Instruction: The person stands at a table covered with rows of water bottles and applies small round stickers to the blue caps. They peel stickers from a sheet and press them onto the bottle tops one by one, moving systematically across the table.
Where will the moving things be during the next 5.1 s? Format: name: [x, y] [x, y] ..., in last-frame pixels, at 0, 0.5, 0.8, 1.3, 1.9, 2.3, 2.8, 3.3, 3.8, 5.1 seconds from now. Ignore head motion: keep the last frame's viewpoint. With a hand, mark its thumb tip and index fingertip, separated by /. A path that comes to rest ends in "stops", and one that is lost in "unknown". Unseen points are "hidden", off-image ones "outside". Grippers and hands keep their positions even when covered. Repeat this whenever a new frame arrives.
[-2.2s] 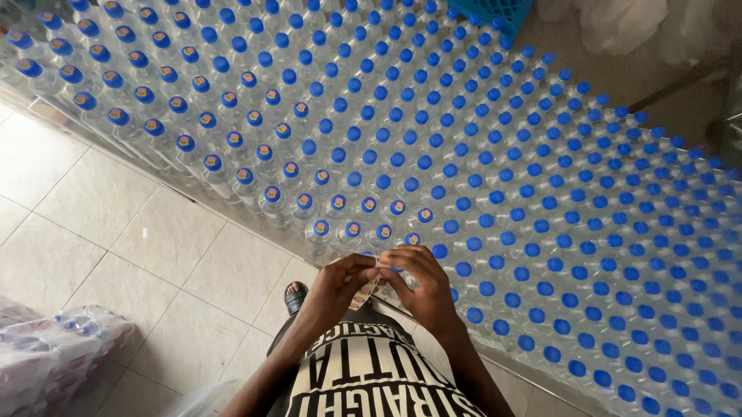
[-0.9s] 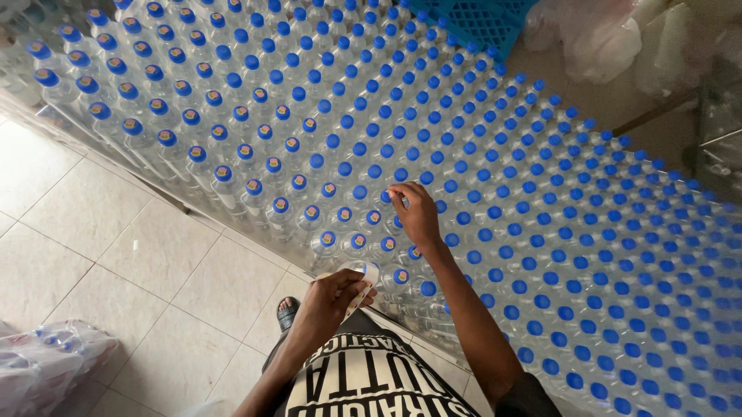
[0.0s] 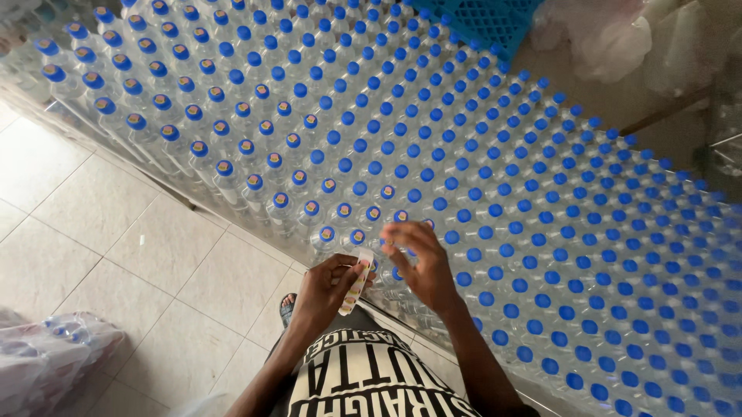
strip of round stickers: [356, 284] [366, 292] [363, 281] [332, 289] [335, 286] [337, 281] [342, 279] [351, 282] [371, 286] [366, 284]
small round sticker: hidden hidden [370, 250] [362, 180] [361, 185] stops
left hand: [367, 268]/[370, 266] [372, 276]/[376, 270] [367, 281]/[372, 275] [336, 278]/[343, 282] [341, 275]/[348, 275] [342, 272]/[350, 270] [347, 269]/[354, 266] [360, 266]/[364, 264] [374, 279]/[376, 280] [370, 281]/[369, 279]
right hand: [386, 247]/[382, 236] [376, 273]/[375, 265] [375, 245]/[371, 246] [361, 184]/[359, 180] [363, 193]/[358, 182] [363, 206]/[360, 184] [361, 209]/[356, 188] [357, 273]/[355, 260] [380, 273]/[378, 271] [419, 193]/[417, 192]

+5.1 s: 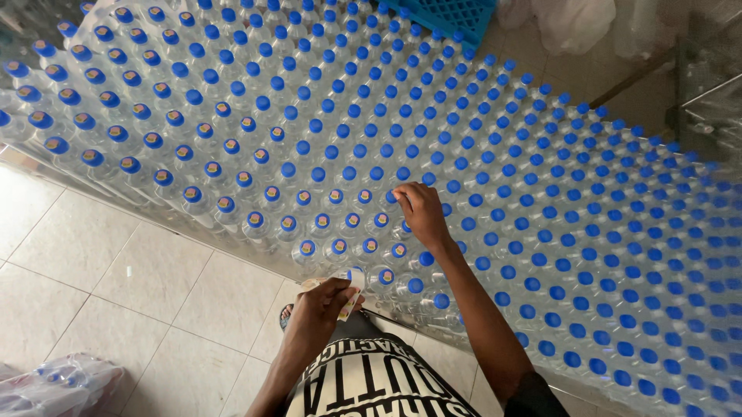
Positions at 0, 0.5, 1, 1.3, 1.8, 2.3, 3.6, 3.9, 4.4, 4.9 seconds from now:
strip of round stickers: [350, 295] [350, 293] [350, 290] [357, 298] [375, 294] [377, 294] [370, 295] [374, 296] [389, 301] [392, 304]
small round sticker: hidden hidden hidden hidden hidden [385, 275] [436, 232] stops
left hand: [354, 292]/[353, 289] [351, 288]/[354, 287] [353, 281]/[352, 276] [362, 280]/[364, 276] [370, 292]/[375, 289] [372, 295]/[374, 291] [367, 295]/[367, 290] [376, 291]/[374, 288] [390, 302]/[395, 294] [393, 306]/[396, 304]
right hand: [394, 194]/[393, 193] [391, 210]/[390, 195] [400, 216]/[396, 208] [359, 294]/[359, 277] [380, 287]/[375, 282] [393, 274]/[385, 273] [441, 250]/[437, 230] [441, 254]/[439, 236] [396, 298]/[394, 287] [400, 303]/[394, 294]

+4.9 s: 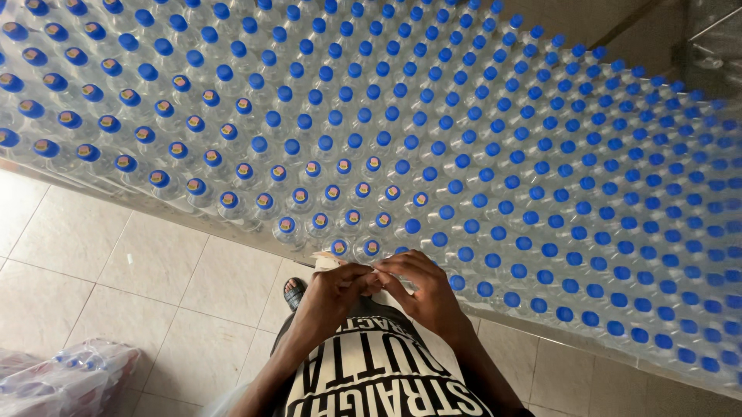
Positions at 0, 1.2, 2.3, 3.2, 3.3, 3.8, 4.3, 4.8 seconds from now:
strip of round stickers: [373, 278] [364, 282] [384, 272] [374, 276] [376, 275] [379, 271] [385, 269] [362, 258]
left hand: [374, 280]/[379, 277] [361, 283]/[366, 286] [385, 276]/[384, 271] [380, 259]/[394, 274] [381, 262]/[395, 275] [383, 260]/[394, 271] [390, 262]/[398, 276] [359, 240]/[364, 266]
right hand: [380, 277]/[374, 268] [418, 228]/[417, 221] [396, 282]/[396, 265] [381, 277]/[377, 275] [382, 277]/[377, 274] [384, 277]/[384, 270] [386, 273]/[387, 273] [415, 262]/[419, 259]

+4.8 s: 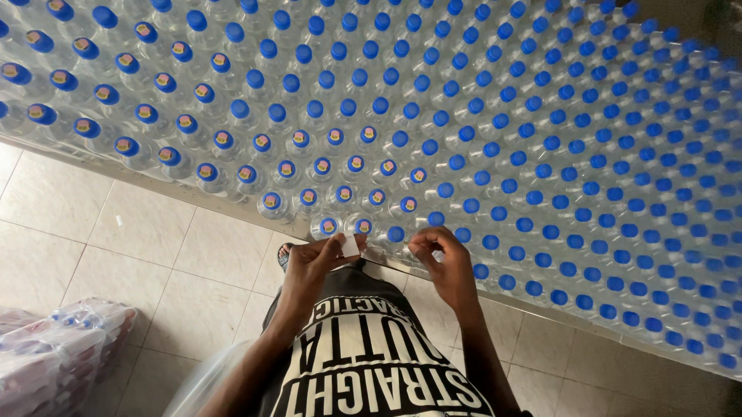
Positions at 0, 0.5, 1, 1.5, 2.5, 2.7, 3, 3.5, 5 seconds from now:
strip of round stickers: [350, 246] [349, 246] [349, 245] [346, 243] [132, 334] [126, 296] [107, 284] [48, 280] [419, 305]
small round sticker: [412, 246] [400, 234] [397, 236] [398, 233] [396, 225] stops
left hand: [347, 226]/[352, 254] [347, 228]/[359, 252] [348, 226]/[364, 244] [348, 221]/[359, 248] [118, 304]/[168, 312] [100, 307]/[148, 308] [88, 295]/[136, 294] [16, 295]/[74, 310] [402, 360]/[391, 313]
right hand: [408, 245]/[413, 242] [402, 236]/[403, 233] [393, 238]/[399, 232] [396, 230]/[395, 223] outside outside outside [15, 129]/outside [427, 285]/[421, 256]

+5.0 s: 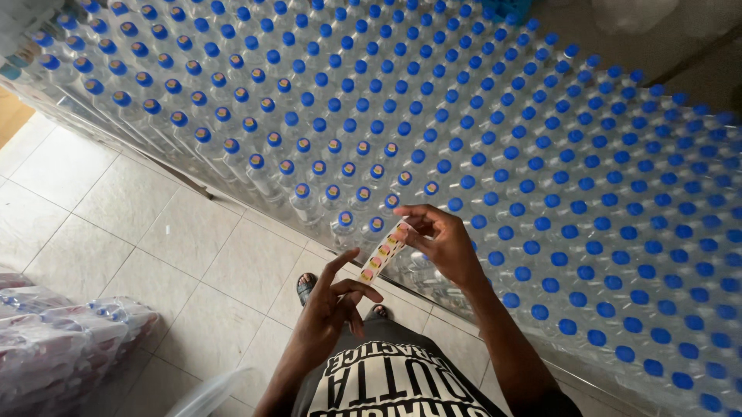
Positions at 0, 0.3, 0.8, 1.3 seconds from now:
strip of round stickers: [385, 251] [393, 256] [379, 262] [322, 286]
left hand: [360, 292]/[359, 254] [374, 292]/[371, 254] [359, 274]/[357, 234] [322, 257]/[340, 273]
right hand: [396, 236]/[395, 214] [413, 234]/[402, 221] [414, 275]/[402, 271] [360, 275]/[362, 263]

